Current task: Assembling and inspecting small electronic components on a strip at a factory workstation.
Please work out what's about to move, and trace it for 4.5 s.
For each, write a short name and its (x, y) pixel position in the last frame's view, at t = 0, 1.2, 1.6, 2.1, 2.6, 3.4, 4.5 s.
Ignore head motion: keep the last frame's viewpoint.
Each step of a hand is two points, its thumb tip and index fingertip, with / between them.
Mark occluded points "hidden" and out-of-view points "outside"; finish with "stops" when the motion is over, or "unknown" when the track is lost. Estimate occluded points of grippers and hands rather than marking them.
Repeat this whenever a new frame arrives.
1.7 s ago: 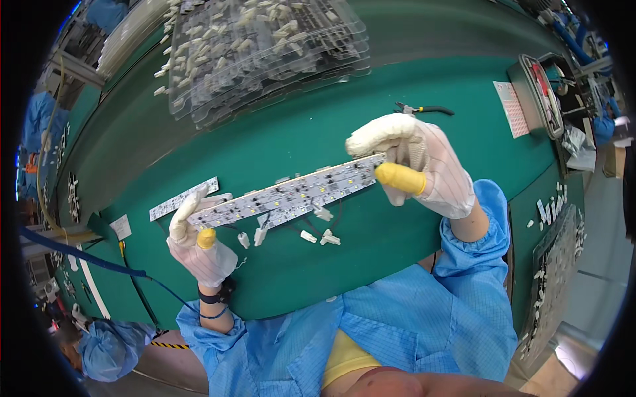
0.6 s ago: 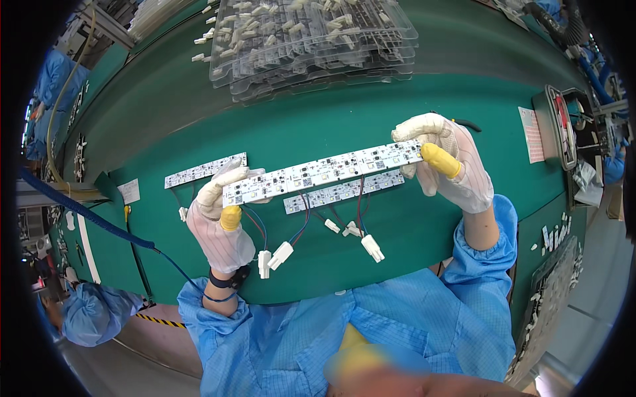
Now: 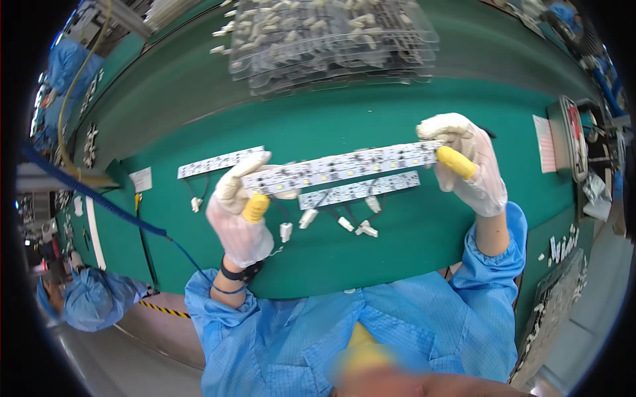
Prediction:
white LED circuit strip with wired connectors: (343, 167) (341, 170) (336, 170) (329, 172) (331, 171) (341, 159) (343, 168)
cutting pliers with black and yellow handles: (489, 133) (489, 133) (472, 131) (429, 163) (425, 165) (471, 122) (471, 122)
left hand: (265, 197)/(255, 155) (258, 179)/(260, 151) (255, 181)/(254, 159) (253, 178)/(248, 159) (253, 178)/(250, 157) (270, 192)/(263, 149) (246, 171)/(251, 146)
right hand: (441, 152)/(422, 131) (447, 156)/(420, 135) (478, 146)/(482, 113) (432, 183)/(442, 141) (431, 183)/(438, 150) (429, 140)/(418, 124) (436, 175)/(416, 142)

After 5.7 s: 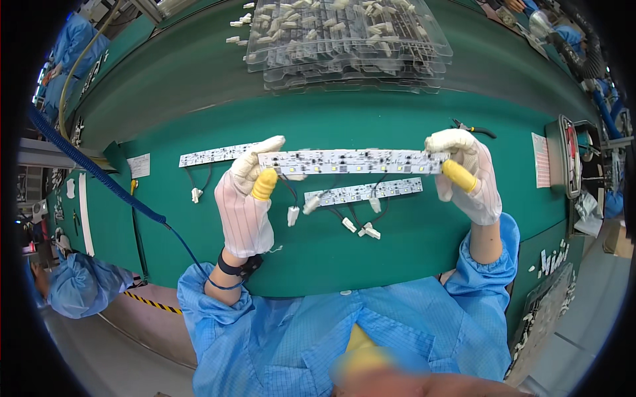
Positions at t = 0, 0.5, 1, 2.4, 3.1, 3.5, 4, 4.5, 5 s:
white LED circuit strip with wired connectors: (353, 162) (353, 168) (350, 173) (354, 156) (231, 139) stops
white LED circuit strip with wired connectors: (364, 192) (364, 192) (364, 192) (364, 192) (364, 193) (364, 174) (367, 166) (366, 173) (365, 171)
left hand: (274, 165)/(271, 142) (285, 201)/(283, 156) (269, 152)/(271, 139) (267, 157)/(285, 144) (199, 135)/(188, 114) (323, 202)/(311, 151) (316, 205)/(309, 166) (314, 211)/(303, 168) (293, 194)/(288, 162)
right hand: (443, 168)/(433, 143) (446, 155)/(431, 136) (457, 195)/(421, 153) (431, 160)/(418, 153) (405, 191)/(404, 170) (428, 164)/(427, 130) (452, 136)/(439, 124) (457, 145)/(442, 135) (452, 156)/(441, 143)

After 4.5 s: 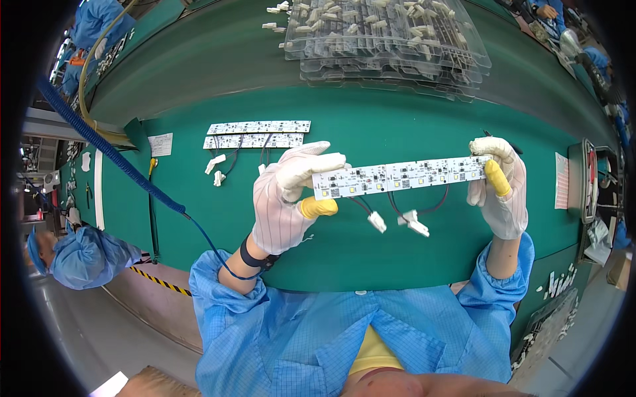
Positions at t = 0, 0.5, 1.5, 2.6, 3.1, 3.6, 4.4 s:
white LED circuit strip with wired connectors: (400, 176) (404, 173) (413, 172) (393, 163) (397, 167) (399, 165) (407, 166)
left hand: (343, 209)/(336, 164) (324, 189)/(320, 156) (311, 163)/(305, 127) (314, 173)/(311, 139) (320, 178)/(315, 146) (306, 153)/(302, 126) (312, 174)/(311, 134)
right hand: (489, 158)/(475, 145) (484, 169)/(473, 154) (498, 191)/(473, 159) (489, 174)/(467, 144) (490, 163)/(466, 142) (485, 187)/(462, 153) (497, 178)/(467, 144)

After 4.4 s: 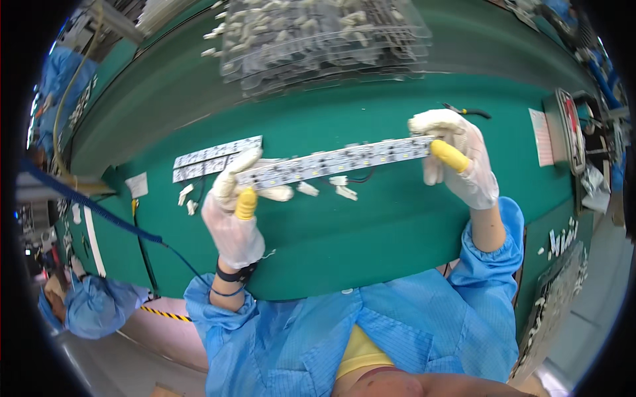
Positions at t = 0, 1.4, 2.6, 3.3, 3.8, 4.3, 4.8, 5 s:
white LED circuit strip with wired connectors: (336, 162) (321, 159) hidden hidden hidden hidden hidden hidden
left hand: (253, 190)/(253, 151) (247, 164)/(248, 146) (220, 182)/(221, 148) (239, 196)/(234, 163) (242, 194)/(238, 160) (246, 191)/(239, 160) (239, 195)/(234, 162) (239, 195)/(234, 165)
right hand: (447, 151)/(414, 121) (418, 154)/(399, 126) outside outside outside outside outside outside

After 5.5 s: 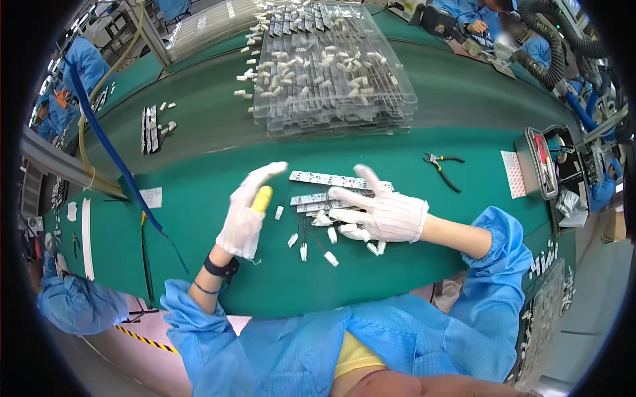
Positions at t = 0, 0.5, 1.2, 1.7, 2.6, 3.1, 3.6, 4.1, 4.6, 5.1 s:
bunch of LED circuit strips with connectors: (338, 197) (353, 210) stops
white LED circuit strip with wired connectors: hidden hidden (349, 193) (348, 197) (344, 199) (313, 199) (330, 188) (340, 198) (341, 197) (341, 185)
left hand: (270, 187)/(281, 169) (311, 231)/(315, 224) (303, 226)/(291, 194) (303, 234)/(291, 196) (283, 218)/(276, 195) (294, 202)/(251, 161) (283, 202)/(265, 166) (281, 215)/(273, 189) (273, 206)/(272, 187) (274, 202)/(263, 172)
right hand: (361, 234)/(333, 226) (383, 182)/(376, 164) (400, 176)/(397, 166) (417, 166)/(409, 155) (417, 181)/(408, 166) (378, 218)/(378, 203) (401, 183)/(396, 172) (410, 180)/(402, 166) (410, 188)/(402, 171) (404, 180)/(385, 162)

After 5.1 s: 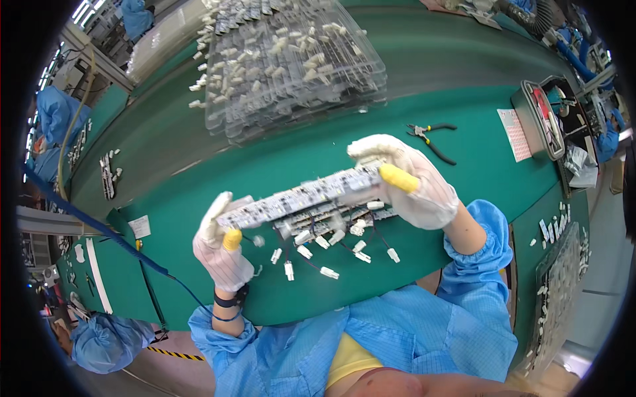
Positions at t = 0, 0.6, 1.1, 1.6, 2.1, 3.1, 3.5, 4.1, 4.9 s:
white LED circuit strip with wired connectors: (303, 197) (330, 237) (348, 275) (332, 238) (334, 246) (336, 261) (301, 236) (310, 195) (314, 213)
left hand: (235, 228)/(223, 192) (269, 278)/(249, 234) (286, 306)/(265, 265) (259, 268)/(253, 248) (278, 271)/(272, 244) (267, 295)/(260, 266) (243, 269)/(230, 246) (263, 234)/(254, 207) (263, 250)/(248, 220)
right hand: (376, 181)/(354, 158) (415, 204)/(400, 187) (447, 242)/(427, 215) unknown

